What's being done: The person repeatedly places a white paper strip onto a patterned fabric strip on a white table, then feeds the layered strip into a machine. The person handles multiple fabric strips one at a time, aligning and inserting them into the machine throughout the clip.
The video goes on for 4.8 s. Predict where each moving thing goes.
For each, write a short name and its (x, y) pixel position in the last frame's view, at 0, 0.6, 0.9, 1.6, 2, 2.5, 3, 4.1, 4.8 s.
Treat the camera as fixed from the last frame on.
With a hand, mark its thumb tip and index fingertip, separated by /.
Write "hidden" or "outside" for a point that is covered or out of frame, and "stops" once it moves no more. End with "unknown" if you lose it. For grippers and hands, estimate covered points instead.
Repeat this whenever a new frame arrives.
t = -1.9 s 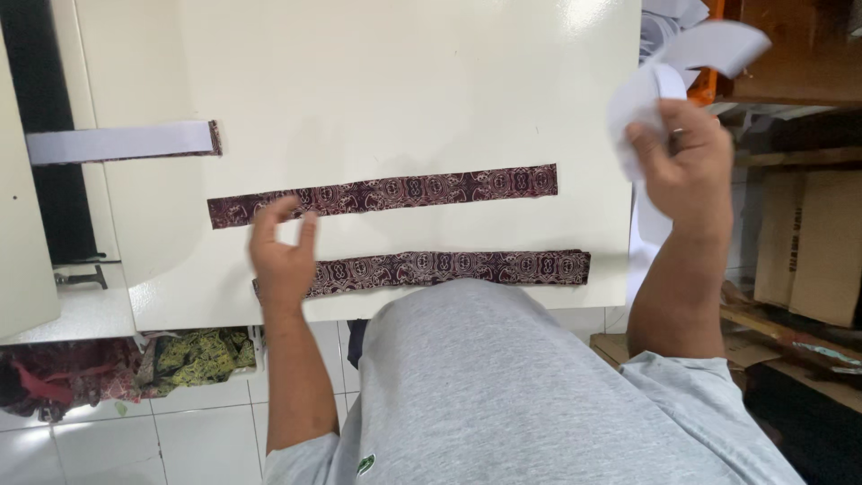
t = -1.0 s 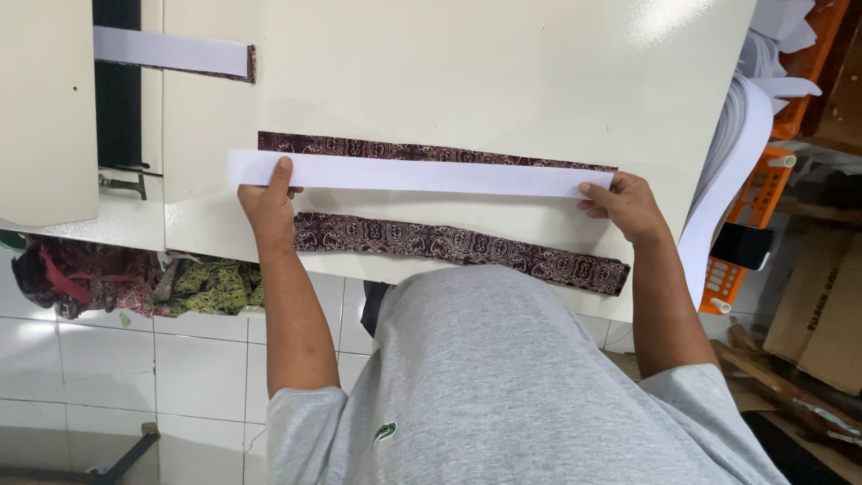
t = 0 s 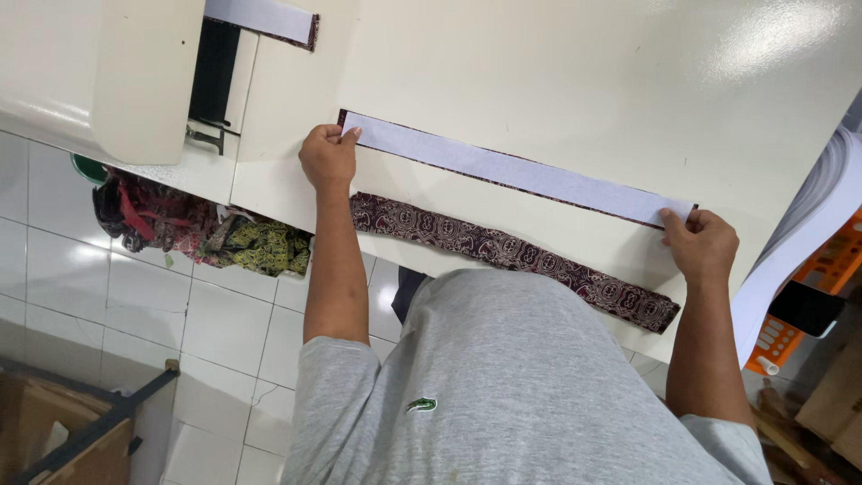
maroon patterned fabric strip: (515, 174) (515, 174) (515, 169) (527, 164) (518, 165) (454, 132) (372, 85) (332, 70) (329, 77)
white paper strip: (515, 171) (514, 169) (516, 168) (530, 163) (520, 165) (453, 130) (370, 82) (330, 67) (328, 75)
left hand: (357, 131)/(340, 135) (354, 132)/(348, 135) (400, 148)/(362, 134) (424, 142)/(383, 119) (433, 145)/(375, 121) (379, 110)/(321, 89) (293, 53)/(236, 46) (370, 107)/(307, 82) (365, 216)/(343, 217)
right hand: (666, 213)/(675, 228) (667, 213)/(682, 217) (673, 214)/(692, 210) (680, 214)/(694, 215) (691, 214)/(704, 219) (694, 225)/(706, 228) (688, 220)/(700, 225) (694, 221)/(704, 228) (697, 214)/(703, 220)

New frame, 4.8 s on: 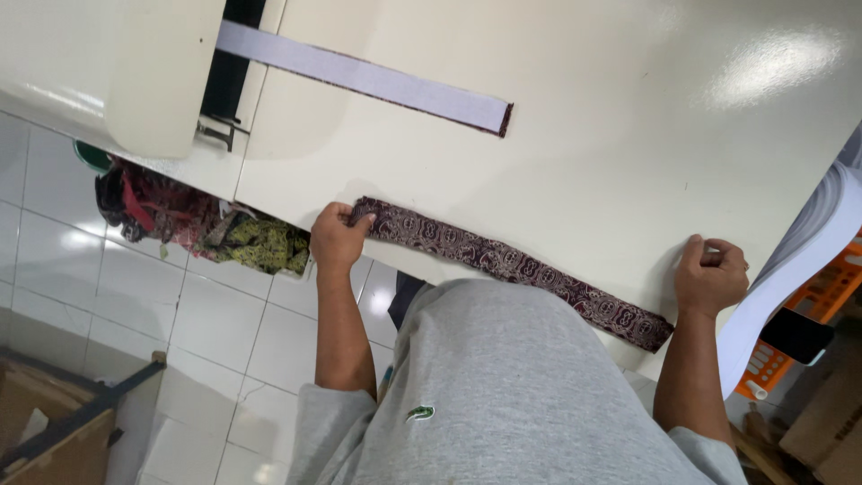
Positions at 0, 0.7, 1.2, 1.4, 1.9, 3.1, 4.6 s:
maroon patterned fabric strip: (512, 265) (515, 261) (505, 260) (498, 260) (503, 206) (523, 169) (523, 169)
white paper strip: hidden hidden hidden hidden hidden (803, 270) (496, 182)
left hand: (374, 216)/(352, 215) (359, 207)/(355, 210) (373, 203)/(372, 205) (413, 216)/(413, 220) (333, 121)/(339, 129) (395, 158)/(375, 135) (384, 144)/(384, 146)
right hand: (699, 243)/(705, 249) (698, 244)/(707, 249) (668, 236)/(687, 230) (561, 245)/(581, 206) (660, 279)/(656, 274) (787, 262)/(819, 278) (661, 223)/(660, 224)

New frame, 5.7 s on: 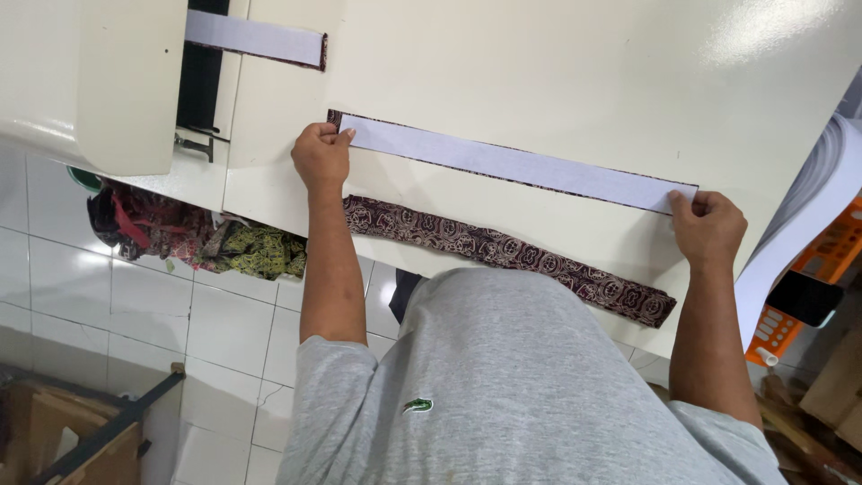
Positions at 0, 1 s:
left hand: (350, 133)/(333, 132) (412, 147)/(377, 129)

